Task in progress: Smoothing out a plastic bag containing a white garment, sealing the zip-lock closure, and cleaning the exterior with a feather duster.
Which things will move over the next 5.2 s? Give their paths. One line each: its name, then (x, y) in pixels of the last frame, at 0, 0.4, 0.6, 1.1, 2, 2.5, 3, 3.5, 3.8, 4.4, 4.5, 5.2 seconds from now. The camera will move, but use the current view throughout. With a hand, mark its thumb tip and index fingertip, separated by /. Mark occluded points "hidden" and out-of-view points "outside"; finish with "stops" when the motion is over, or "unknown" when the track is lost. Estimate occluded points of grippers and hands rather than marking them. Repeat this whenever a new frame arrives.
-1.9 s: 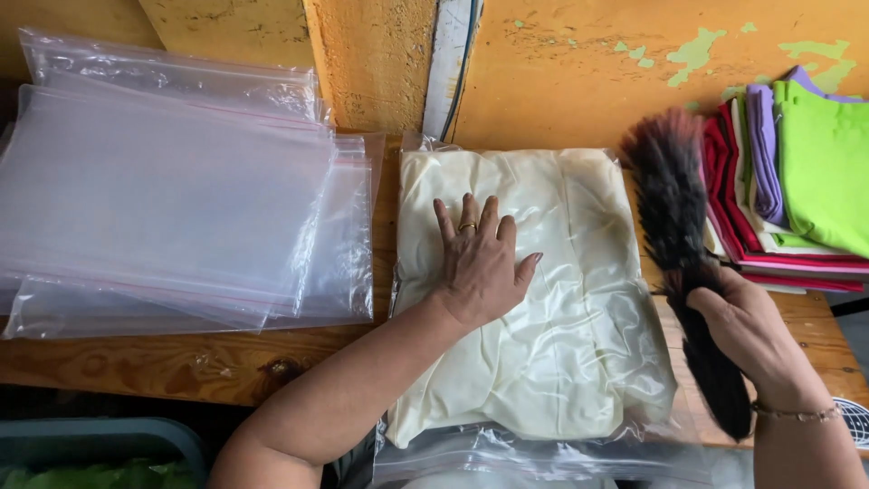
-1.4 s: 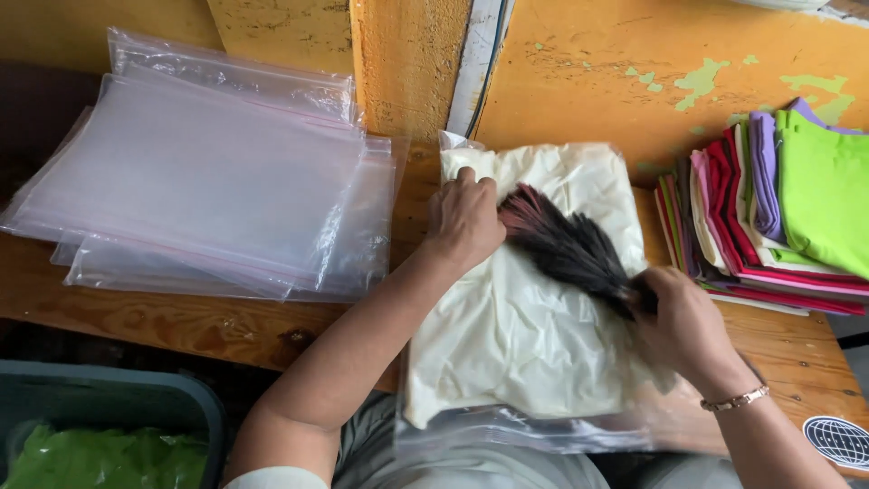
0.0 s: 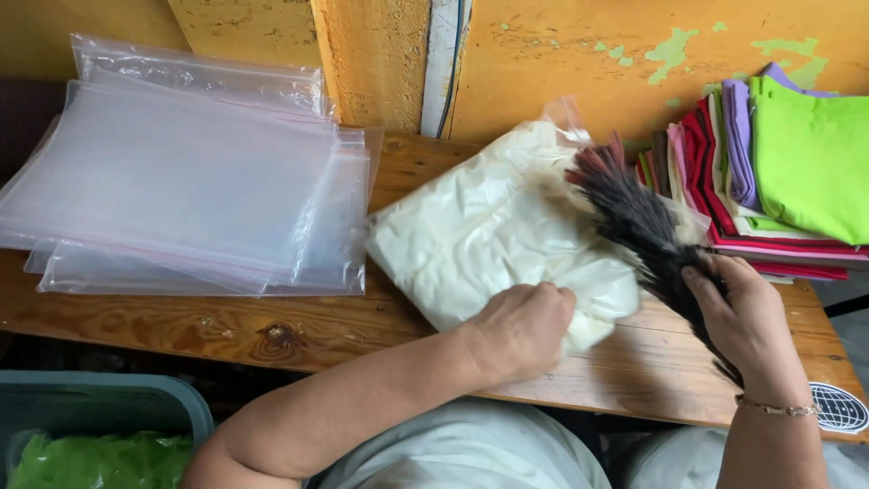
zip-lock bag with white garment: (513, 238) (540, 321) (539, 319) (515, 285) (507, 279) (502, 250) (497, 251) (493, 250) (502, 258) stops
black feather duster: (661, 258) (593, 319) (671, 292) (585, 262) (557, 266) (545, 278) (498, 225) (535, 262) (657, 272) (688, 327) (599, 296) (577, 267)
left hand: (541, 329)/(553, 321) (588, 223)/(577, 190) (555, 268)/(536, 218) (502, 238)/(488, 189) (525, 262)/(510, 218) (489, 221)/(463, 161) (490, 226)/(453, 161) (482, 220)/(442, 162) (493, 224)/(460, 167) (491, 230)/(461, 170) (489, 230)/(457, 168) (500, 231)/(475, 173)
right hand: (690, 275)/(692, 273) (608, 345)/(591, 302) (688, 319)/(679, 292) (600, 299)/(609, 255) (594, 279)/(576, 245) (565, 296)/(542, 258) (515, 237)/(492, 211) (534, 285)/(537, 248) (672, 278)/(671, 254) (681, 322)/(696, 338) (611, 316)/(623, 323) (582, 278)/(587, 244)

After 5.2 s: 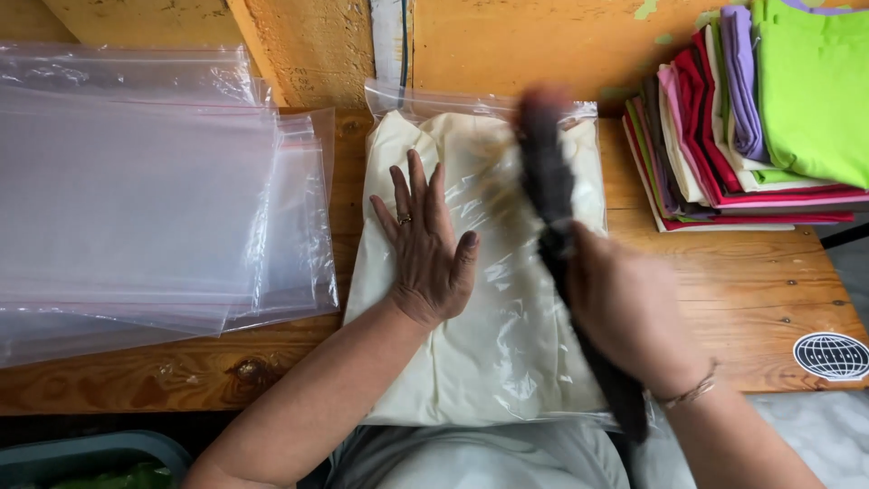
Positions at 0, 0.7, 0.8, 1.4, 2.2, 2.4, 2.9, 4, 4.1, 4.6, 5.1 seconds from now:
zip-lock bag with white garment: (486, 265) (490, 263) (487, 263) (486, 261) (483, 264) (495, 262) (494, 264) (481, 277) (477, 278) (471, 281) (473, 273)
black feather duster: (565, 251) (465, 283) (487, 238) (535, 266) (599, 271) (506, 332) (646, 251) (676, 248) stops
left hand: (476, 234)/(439, 164) (461, 238)/(425, 158) (463, 238)/(431, 164) (461, 230)/(436, 164) (476, 233)/(448, 174) (476, 230)/(449, 171) (520, 266)/(470, 197) (472, 265)/(465, 219) (477, 262)/(471, 230) (545, 192)/(531, 189) (561, 190)/(548, 202)
right hand: (571, 265)/(573, 224) (476, 292)/(462, 261) (504, 240)/(495, 213) (566, 285)/(549, 243) (601, 285)/(602, 242) (518, 351)/(501, 304) (650, 256)/(669, 231) (592, 259)/(605, 234) (584, 249)/(600, 226) (560, 247)/(561, 225) (580, 136)/(576, 138)

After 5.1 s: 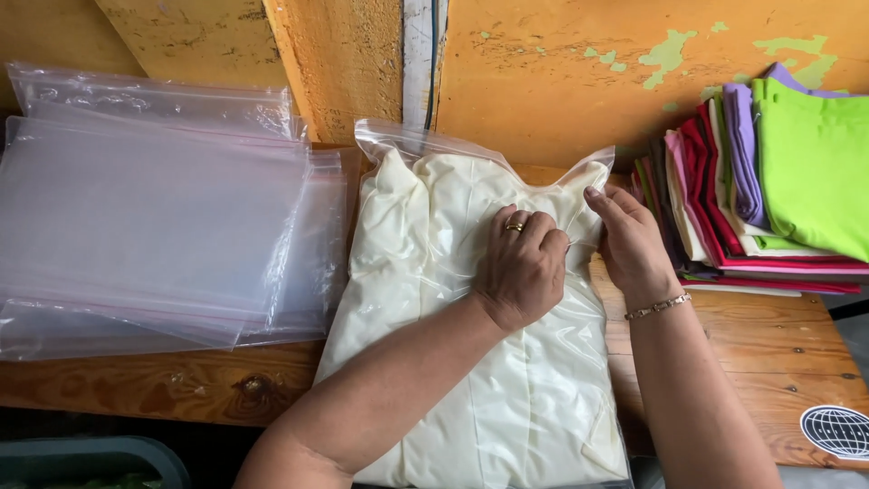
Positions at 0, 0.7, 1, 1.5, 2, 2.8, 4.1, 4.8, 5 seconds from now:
left hand: (565, 240)/(553, 251) (572, 250)/(568, 214) (564, 216)/(559, 168) (572, 222)/(580, 185) (551, 197)/(545, 185) (555, 218)/(554, 215) (555, 218)/(536, 229) (568, 209)/(561, 202) (572, 201)/(566, 196)
right hand: (588, 191)/(584, 192) (565, 204)/(573, 210) (552, 245)/(559, 233) (543, 252)/(546, 234) (582, 224)/(574, 229) (579, 231)/(587, 223) (570, 234)/(577, 215) (567, 223)/(590, 182) (559, 237)/(573, 219)

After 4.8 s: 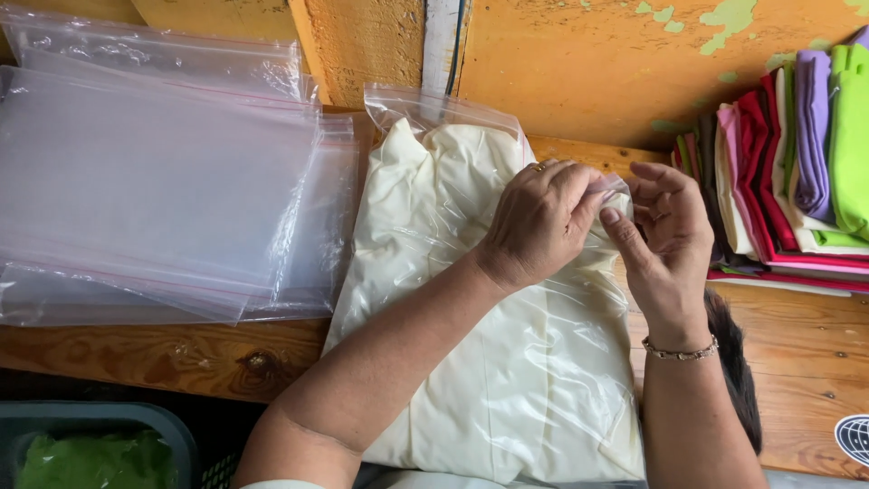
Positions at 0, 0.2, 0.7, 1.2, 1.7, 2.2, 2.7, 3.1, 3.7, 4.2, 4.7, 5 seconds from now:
zip-lock bag with white garment: (486, 296) (488, 294) (502, 297) (507, 289) (510, 283) (511, 282) (512, 282) (509, 281) (519, 292) (533, 285) (564, 299) (626, 250)
left hand: (605, 192)/(597, 184) (610, 183)/(604, 177) (606, 178)/(606, 171) (576, 163)/(570, 173) (559, 164)/(551, 171) (575, 150)/(559, 145) (577, 146)/(572, 146) (584, 169)/(574, 162) (614, 178)/(619, 143) (519, 233)/(490, 165) (525, 160)/(533, 158) (638, 90)/(698, 105)
right hand: (603, 208)/(634, 162) (589, 221)/(606, 202) (619, 202)/(651, 169) (580, 213)/(601, 178) (597, 276)/(606, 236) (641, 268)/(646, 230) (597, 162)/(610, 132) (589, 200)/(589, 188) (643, 177)/(640, 190) (672, 158)/(665, 171) (772, 214)/(774, 238) outside

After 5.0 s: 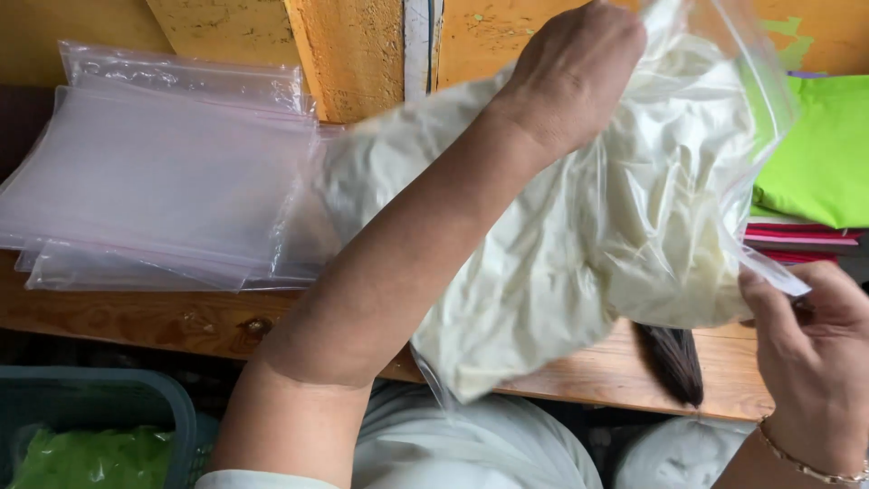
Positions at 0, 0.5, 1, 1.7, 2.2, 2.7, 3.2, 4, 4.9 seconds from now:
zip-lock bag with white garment: (557, 204) (493, 238) (482, 226) (484, 214) (493, 221) (487, 207) (483, 191) (482, 215) (480, 204)
left hand: (552, 77)/(590, 82) (592, 237)/(558, 216) (573, 320)/(566, 245) (609, 309)/(597, 291) (555, 268)/(538, 210) (552, 268)/(555, 208) (561, 256)/(562, 204) (534, 262)/(528, 206) (506, 190)/(498, 157)
right hand: (753, 270)/(761, 301) (619, 311)/(631, 337) (598, 305)/(614, 328) (655, 283)/(659, 265) (613, 328)/(621, 288) (536, 292)/(543, 300) (503, 279)/(512, 282) (633, 355)/(618, 336) (528, 201)/(552, 176)

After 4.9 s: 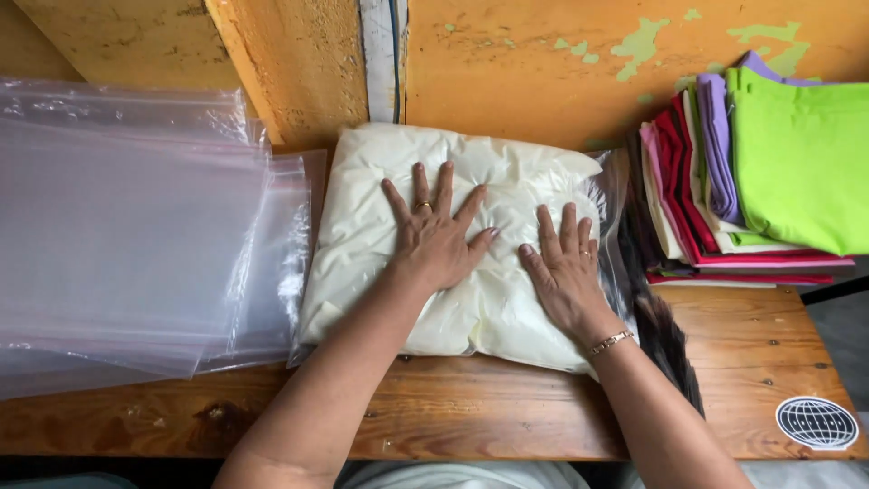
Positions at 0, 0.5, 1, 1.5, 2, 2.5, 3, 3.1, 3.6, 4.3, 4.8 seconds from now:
zip-lock bag with white garment: (464, 244) (461, 247) (462, 297) (469, 301) (467, 303) (464, 301) (466, 295) (466, 293) (469, 300) (470, 294) (468, 287)
left hand: (493, 231)/(480, 188) (488, 229)/(474, 190) (492, 295)/(470, 265) (583, 230)/(567, 190) (559, 221)/(533, 176) (531, 207)/(496, 186) (531, 221)/(494, 176) (530, 221)/(488, 184) (543, 224)/(489, 192) (525, 173)/(478, 176) (517, 164)/(469, 173)
right hand: (519, 244)/(541, 207) (517, 257)/(542, 211) (656, 349)/(663, 317) (623, 243)/(626, 244) (615, 240)/(627, 231) (620, 228)/(618, 218) (650, 189)/(647, 204) (651, 189)/(650, 204) (684, 124)/(670, 152) (656, 214)/(650, 232) (647, 284)/(640, 303)

